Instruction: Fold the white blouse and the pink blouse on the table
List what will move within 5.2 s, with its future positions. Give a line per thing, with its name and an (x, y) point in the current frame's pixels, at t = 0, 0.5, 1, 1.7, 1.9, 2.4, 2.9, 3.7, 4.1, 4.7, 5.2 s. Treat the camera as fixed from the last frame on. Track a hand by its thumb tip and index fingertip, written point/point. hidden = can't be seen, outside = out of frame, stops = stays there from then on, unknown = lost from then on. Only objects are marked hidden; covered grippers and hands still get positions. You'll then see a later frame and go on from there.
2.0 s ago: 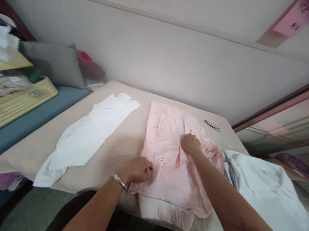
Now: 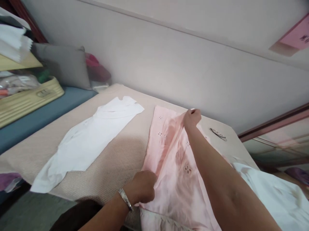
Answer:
pink eyelet blouse: (178, 172) (182, 160) (183, 168) (184, 170) (182, 168) (183, 169) (182, 170) (181, 169) (180, 170) (183, 168) (183, 169)
left hand: (150, 191)/(153, 188) (150, 181)/(148, 180) (136, 186)/(136, 189) (131, 169)/(132, 168) (132, 168)/(133, 167) (132, 169)/(134, 166) (132, 169)/(135, 166) (131, 165)/(135, 162) (143, 166)/(147, 163) (148, 169)/(148, 160) (144, 168)/(146, 161)
right hand: (186, 111)/(187, 111) (159, 114)/(159, 116) (151, 129)/(154, 123) (144, 190)/(151, 198) (144, 193)/(154, 201) (136, 196)/(149, 176) (146, 199)/(154, 187) (153, 202)/(161, 196) (147, 200)/(155, 190) (151, 198)/(158, 192) (136, 204)/(151, 185)

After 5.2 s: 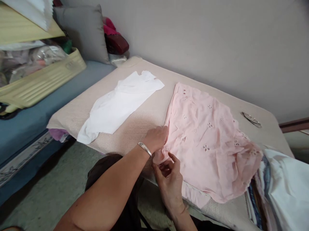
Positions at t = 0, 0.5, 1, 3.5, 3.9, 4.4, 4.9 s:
pink eyelet blouse: (205, 142) (205, 142) (203, 145) (197, 136) (198, 141) (201, 144) (209, 147)
left hand: (162, 139)/(164, 133) (162, 136)/(164, 134) (160, 141)/(161, 142) unknown
right hand: (156, 163)/(169, 152) (177, 147)/(182, 145) (192, 127)/(198, 123) (175, 84)/(180, 82) (170, 94)/(176, 91) (160, 130)/(165, 119) (166, 179)/(158, 162)

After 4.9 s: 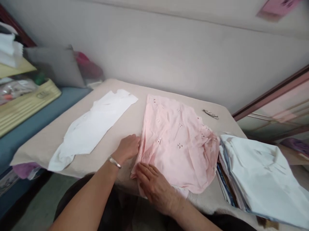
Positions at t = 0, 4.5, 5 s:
pink eyelet blouse: (175, 144) (161, 138) (179, 139)
left hand: (138, 141)/(140, 143) (200, 119)/(195, 117) (182, 88)/(181, 88)

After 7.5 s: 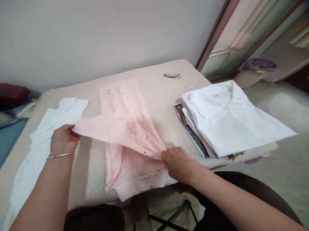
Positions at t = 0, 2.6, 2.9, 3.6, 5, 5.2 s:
pink eyelet blouse: (130, 138) (129, 141) (128, 139) (129, 133) (131, 128) (131, 127)
left hand: (77, 127)/(73, 125) (49, 122)/(38, 128) unknown
right hand: (170, 163)/(167, 162) (142, 145)/(139, 141) (139, 143)/(137, 143) (147, 138)/(147, 137) (143, 136)/(144, 135) (144, 137)/(144, 136)

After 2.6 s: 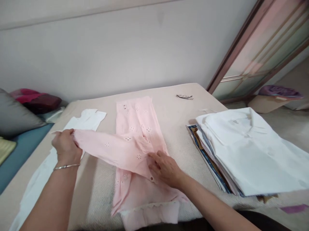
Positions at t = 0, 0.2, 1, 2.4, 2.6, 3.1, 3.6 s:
pink eyelet blouse: (141, 159) (140, 156) (141, 150) (143, 144) stops
right hand: (153, 165)/(151, 160) (151, 163)/(149, 162) (159, 159)/(160, 157) (155, 155)/(155, 154) (156, 156)/(155, 155) (158, 158)/(157, 155) (157, 157)/(158, 156)

